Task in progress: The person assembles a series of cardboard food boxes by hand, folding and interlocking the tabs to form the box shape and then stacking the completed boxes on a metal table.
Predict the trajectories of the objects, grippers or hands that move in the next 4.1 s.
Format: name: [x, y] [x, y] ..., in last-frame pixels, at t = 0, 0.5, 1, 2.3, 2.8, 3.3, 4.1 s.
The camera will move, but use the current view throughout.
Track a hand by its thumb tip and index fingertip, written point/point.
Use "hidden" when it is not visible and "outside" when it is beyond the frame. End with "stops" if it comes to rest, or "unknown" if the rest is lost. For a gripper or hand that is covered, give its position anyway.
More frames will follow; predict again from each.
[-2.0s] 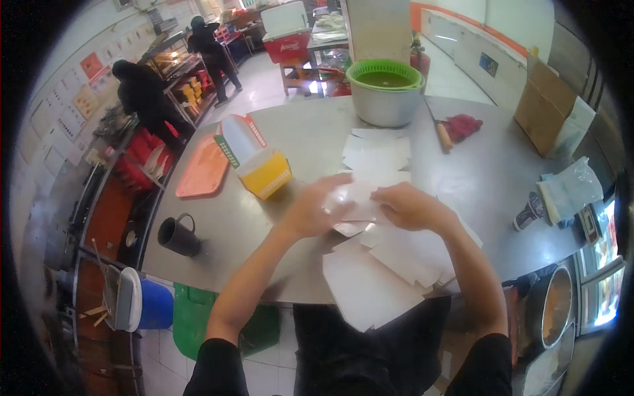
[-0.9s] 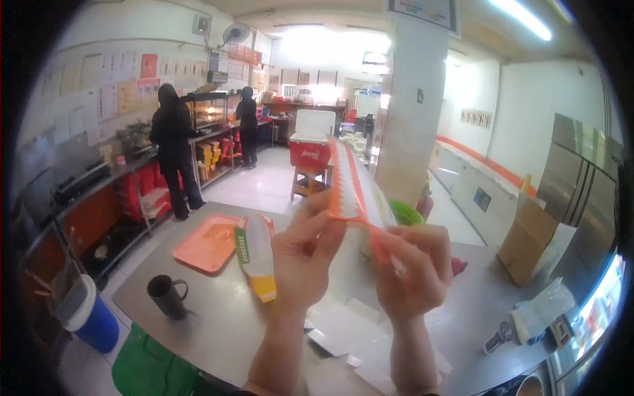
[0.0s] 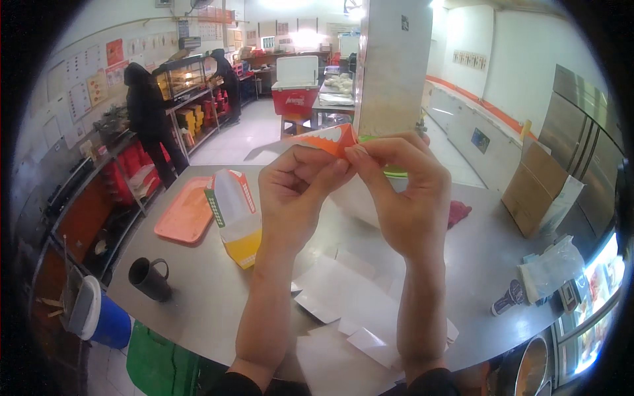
printed cardboard food box: [342, 163] [327, 133] [274, 157] [244, 155] [192, 146] [272, 154] [291, 120]
left hand: [340, 165]/[336, 154] [324, 150]/[327, 144] [261, 142]/[269, 120] [325, 170]/[321, 146] [315, 166]/[306, 144] [344, 175]/[333, 145] [322, 155]/[312, 131]
right hand: [359, 157]/[359, 150] [348, 167]/[341, 139] [337, 177]/[319, 145] [359, 170]/[359, 165] [346, 174]/[342, 163] [335, 175]/[336, 128] [335, 195]/[339, 131]

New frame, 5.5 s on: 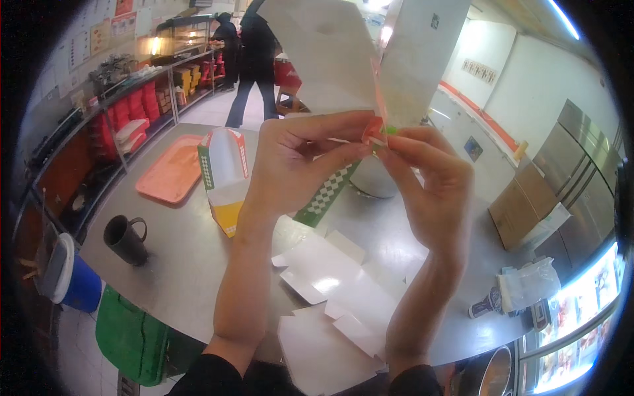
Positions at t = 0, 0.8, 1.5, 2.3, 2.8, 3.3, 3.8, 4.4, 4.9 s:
printed cardboard food box: [337, 104] [345, 117] [360, 167] [357, 182] [361, 158] [352, 97] [319, 90] [300, 112] [315, 118]
left hand: [361, 155]/[367, 113] [354, 139]/[349, 103] [359, 132]/[350, 120] [359, 133]/[356, 103] [366, 140]/[369, 124] [336, 113]/[338, 96] [316, 110]/[313, 88] [350, 133]/[345, 115] [354, 136]/[356, 118]
right hand: [386, 153]/[386, 139] [359, 142]/[376, 98] [385, 128]/[394, 121] [395, 132]/[401, 125] [397, 133]/[402, 126] [375, 151]/[363, 109] [346, 180]/[348, 129] [391, 133]/[391, 134] [387, 142]/[391, 132]

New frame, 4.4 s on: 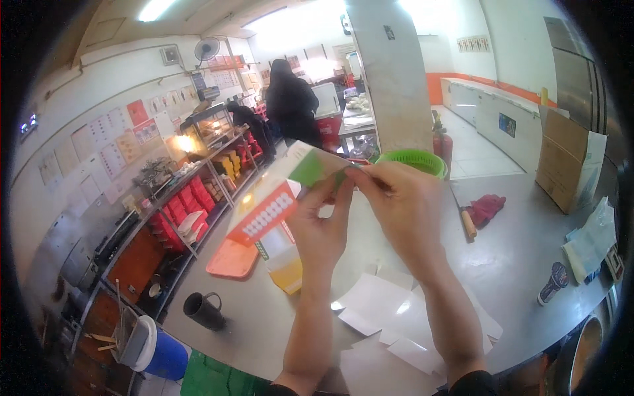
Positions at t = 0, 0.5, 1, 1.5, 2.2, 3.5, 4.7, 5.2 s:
printed cardboard food box: [292, 188] [306, 189] [297, 192] [295, 191] [274, 191] [286, 186] [279, 213] [296, 199]
left hand: [342, 186]/[334, 172] [345, 187]/[343, 171] [346, 188]/[345, 179] [342, 189]/[335, 176] [344, 187]/[332, 163] [305, 179]/[308, 168] [344, 197]/[331, 177] [343, 188]/[335, 170]
right hand: [360, 176]/[363, 176] [367, 182]/[367, 172] [366, 185]/[363, 172] [358, 186]/[359, 175] [357, 174]/[358, 170] [350, 196]/[337, 171] [372, 186]/[368, 177] [358, 188]/[341, 170]

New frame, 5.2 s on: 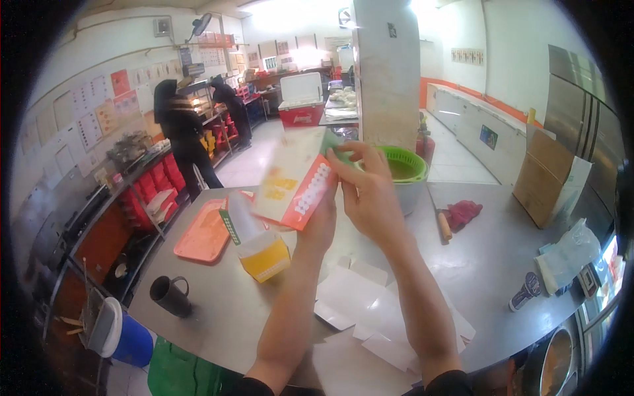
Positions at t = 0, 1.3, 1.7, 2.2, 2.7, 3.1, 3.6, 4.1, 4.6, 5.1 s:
printed cardboard food box: [297, 178] [325, 237] [351, 179] [334, 174] [248, 208] [262, 234] [253, 239] stops
printed cardboard food box: [381, 310] [381, 310] [381, 310] [381, 310] [381, 310] [381, 310] [381, 310] [385, 312] [378, 225] [347, 168]
left hand: [331, 176]/[324, 157] [295, 157]/[309, 177] [344, 196]/[345, 176] [341, 174]/[344, 153] [261, 156]/[209, 136] [286, 208]/[238, 169] [297, 214]/[291, 185] [377, 252]/[374, 218] [380, 215]/[384, 161] [331, 167]/[328, 152]
right hand: [347, 178]/[332, 157] [361, 162]/[348, 167] [406, 135]/[389, 135] [351, 168]/[384, 118] [280, 213]/[299, 152] [254, 245]/[280, 224] [391, 341]/[393, 305] [409, 327]/[409, 319] [371, 176]/[375, 124] [365, 164]/[368, 154]

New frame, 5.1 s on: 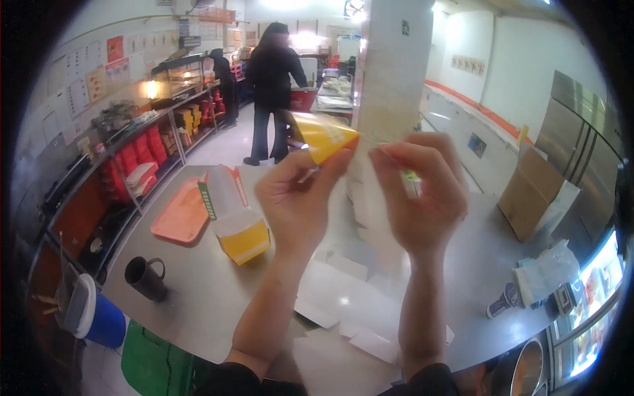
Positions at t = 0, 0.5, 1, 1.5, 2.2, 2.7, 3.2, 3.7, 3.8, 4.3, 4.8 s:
printed cardboard food box: [352, 158] [348, 151] [341, 154] [339, 132] [335, 101] [291, 104] [254, 169] [263, 173] [264, 170] [273, 135] [254, 167]
left hand: [338, 155]/[335, 139] [340, 160]/[339, 137] [342, 167]/[338, 148] [315, 143]/[320, 137] [351, 164]/[353, 147] [337, 165]/[335, 156] [333, 158]/[335, 145] [342, 160]/[338, 143] [341, 160]/[337, 145] [340, 164]/[339, 138] [331, 166]/[326, 143]
right hand: [376, 158]/[383, 148] [374, 160]/[375, 151] [369, 160]/[373, 151] [348, 171]/[367, 115] [385, 151]/[374, 145] [357, 165]/[357, 163] [351, 165]/[352, 152] [362, 162]/[362, 151] [361, 162]/[361, 150] [357, 155]/[357, 150] [346, 164]/[345, 154]

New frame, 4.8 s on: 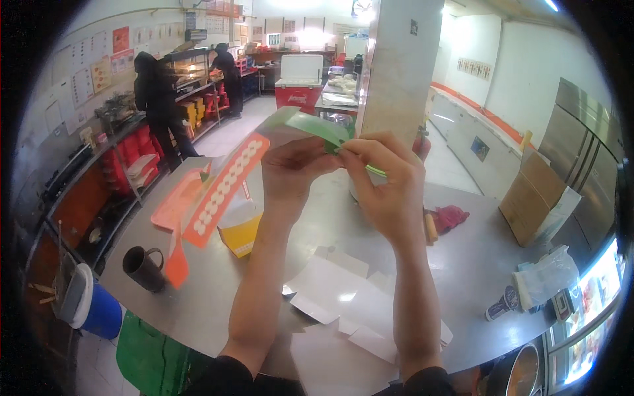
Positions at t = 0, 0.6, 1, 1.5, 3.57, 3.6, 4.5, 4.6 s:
printed cardboard food box: [258, 158] [272, 134] [321, 115] [329, 141] [288, 124] [289, 125] [319, 147] [338, 128]
left hand: [335, 161]/[331, 137] [337, 157]/[335, 134] [359, 163]/[359, 142] [328, 140]/[331, 135] [324, 141]/[320, 123] [322, 141]/[319, 123] [363, 179]/[356, 162] [376, 188]/[374, 170]
right hand: [350, 158]/[350, 148] [354, 164]/[345, 148] [354, 158]/[356, 124] [387, 142]/[383, 127] [345, 170]/[331, 135] [345, 172]/[330, 139] [349, 177]/[344, 133] [364, 169]/[363, 130]

